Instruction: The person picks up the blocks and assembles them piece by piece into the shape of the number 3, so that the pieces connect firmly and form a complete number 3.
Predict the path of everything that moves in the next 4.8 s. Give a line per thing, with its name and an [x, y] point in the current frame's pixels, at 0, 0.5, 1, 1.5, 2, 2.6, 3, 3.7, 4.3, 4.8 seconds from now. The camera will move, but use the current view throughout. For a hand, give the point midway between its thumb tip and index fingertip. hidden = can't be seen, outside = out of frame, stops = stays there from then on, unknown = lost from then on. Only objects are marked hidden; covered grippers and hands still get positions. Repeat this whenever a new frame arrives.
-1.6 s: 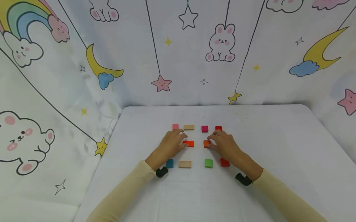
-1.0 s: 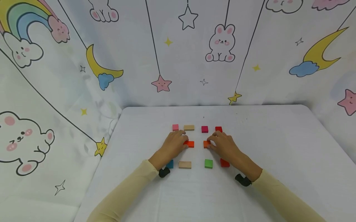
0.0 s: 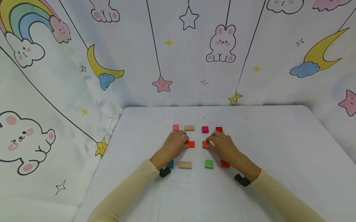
right hand: [208, 145] [207, 145] [206, 145] [205, 145] [204, 145] [203, 145] [203, 145] [220, 129] [223, 129] [223, 131]

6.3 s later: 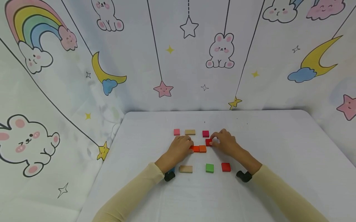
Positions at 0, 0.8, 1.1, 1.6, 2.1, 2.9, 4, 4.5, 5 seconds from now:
right hand: [212, 142] [209, 142] [208, 142] [209, 142] [209, 137] [209, 133] stops

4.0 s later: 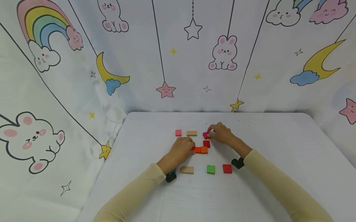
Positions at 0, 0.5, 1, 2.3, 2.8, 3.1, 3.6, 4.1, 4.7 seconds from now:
right hand: [209, 134] [209, 134] [209, 135] [209, 136] [209, 136] [208, 135] [202, 132] [196, 133] [194, 133]

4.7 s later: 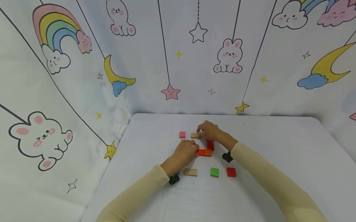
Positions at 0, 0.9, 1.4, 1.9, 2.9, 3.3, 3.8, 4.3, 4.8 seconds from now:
right hand: [198, 135] [200, 136] [201, 137] [203, 137] [204, 137] [204, 137] [194, 134] [186, 134] [183, 134]

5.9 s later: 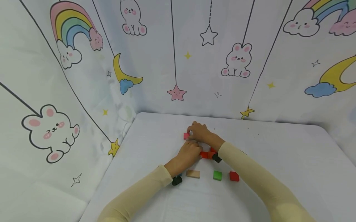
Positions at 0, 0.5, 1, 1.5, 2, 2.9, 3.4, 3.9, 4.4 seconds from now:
pink square block: [187, 136] [188, 136] [189, 137] [191, 138] [193, 139] stops
right hand: [188, 137] [190, 137] [191, 138] [193, 138] [195, 139] [197, 140] stops

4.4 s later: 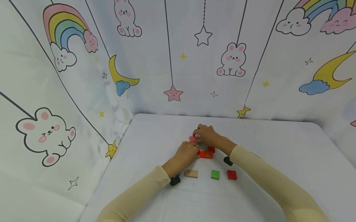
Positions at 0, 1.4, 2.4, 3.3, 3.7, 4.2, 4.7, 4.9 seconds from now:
red square block: [232, 175] [232, 175] [232, 175] [228, 171] [226, 169] [224, 168] [219, 167] [218, 166]
right hand: [195, 140] [231, 152] [236, 177] [233, 173] [230, 171] [228, 171] [224, 169] [223, 169]

